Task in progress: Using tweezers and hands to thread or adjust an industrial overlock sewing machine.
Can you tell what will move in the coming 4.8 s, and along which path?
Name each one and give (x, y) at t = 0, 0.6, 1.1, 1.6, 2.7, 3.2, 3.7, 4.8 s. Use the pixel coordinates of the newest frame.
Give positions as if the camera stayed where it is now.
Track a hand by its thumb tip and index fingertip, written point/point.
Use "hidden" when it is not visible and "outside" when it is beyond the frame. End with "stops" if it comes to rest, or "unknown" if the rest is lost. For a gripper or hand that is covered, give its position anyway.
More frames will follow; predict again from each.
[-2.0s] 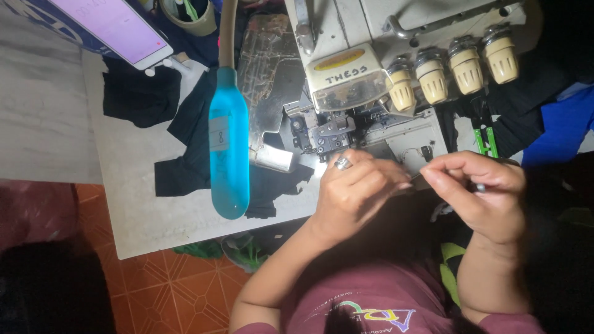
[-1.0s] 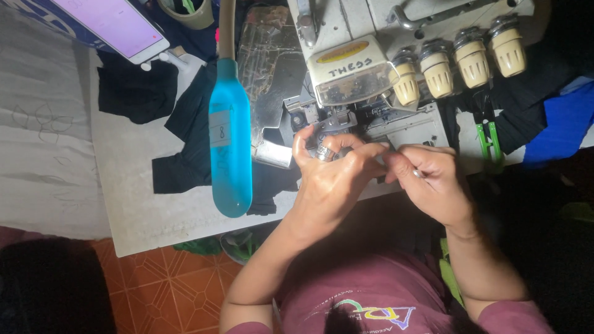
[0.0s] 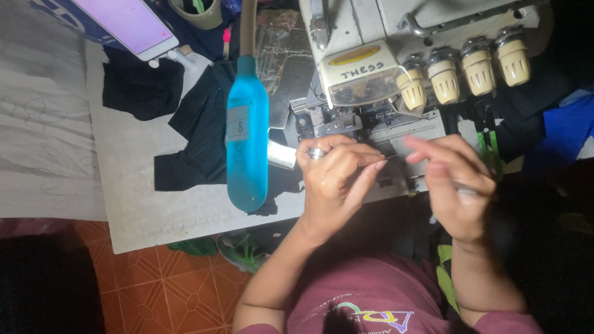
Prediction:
long metal tweezers: (464, 190) (449, 178) (446, 171) (443, 176) (439, 191) (446, 176) (431, 151) (425, 147)
left hand: (380, 161)/(377, 165) (370, 157)/(370, 164) (373, 154)/(375, 159) (376, 154)/(378, 150) (367, 154)/(373, 143) (343, 163)/(352, 132) (331, 198)/(340, 187) (336, 192)/(346, 184)
right hand: (432, 161)/(412, 142) (429, 176)/(433, 165) (424, 163)/(430, 148) (417, 165)/(423, 159) (405, 179)/(417, 177) (420, 167)/(433, 164) (399, 134)/(409, 137) (390, 125)/(400, 129)

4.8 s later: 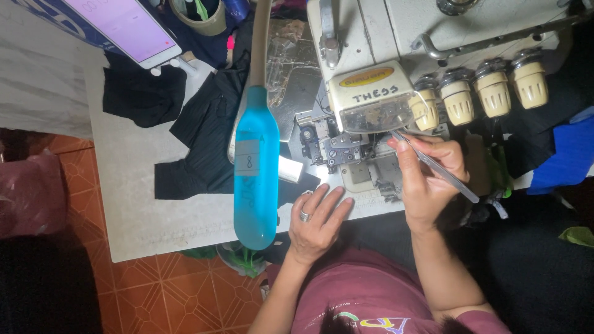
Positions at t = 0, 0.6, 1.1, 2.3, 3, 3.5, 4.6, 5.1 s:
long metal tweezers: (436, 166) (438, 167) (453, 192) (466, 203) (455, 209) (440, 230) (440, 192) (423, 185)
left hand: (342, 208)/(353, 199) (344, 210)/(352, 201) (370, 197)/(368, 174) (352, 189)/(363, 172) (372, 186)/(368, 189) (359, 179)/(351, 197) (320, 185)/(374, 159) (317, 182)/(369, 165)
right hand: (400, 142)/(410, 146) (402, 143)/(413, 147) (420, 181)/(432, 181) (436, 200)/(449, 197) (422, 205)/(437, 201) (405, 220)/(421, 220) (412, 171)/(424, 177) (392, 149)/(400, 160)

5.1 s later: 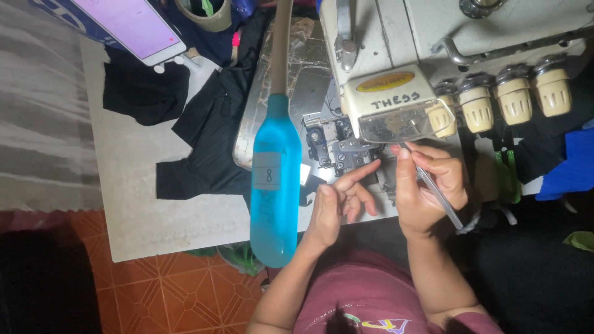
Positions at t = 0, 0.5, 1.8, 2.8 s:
left hand: (323, 182)/(375, 165) (314, 189)/(362, 181) stops

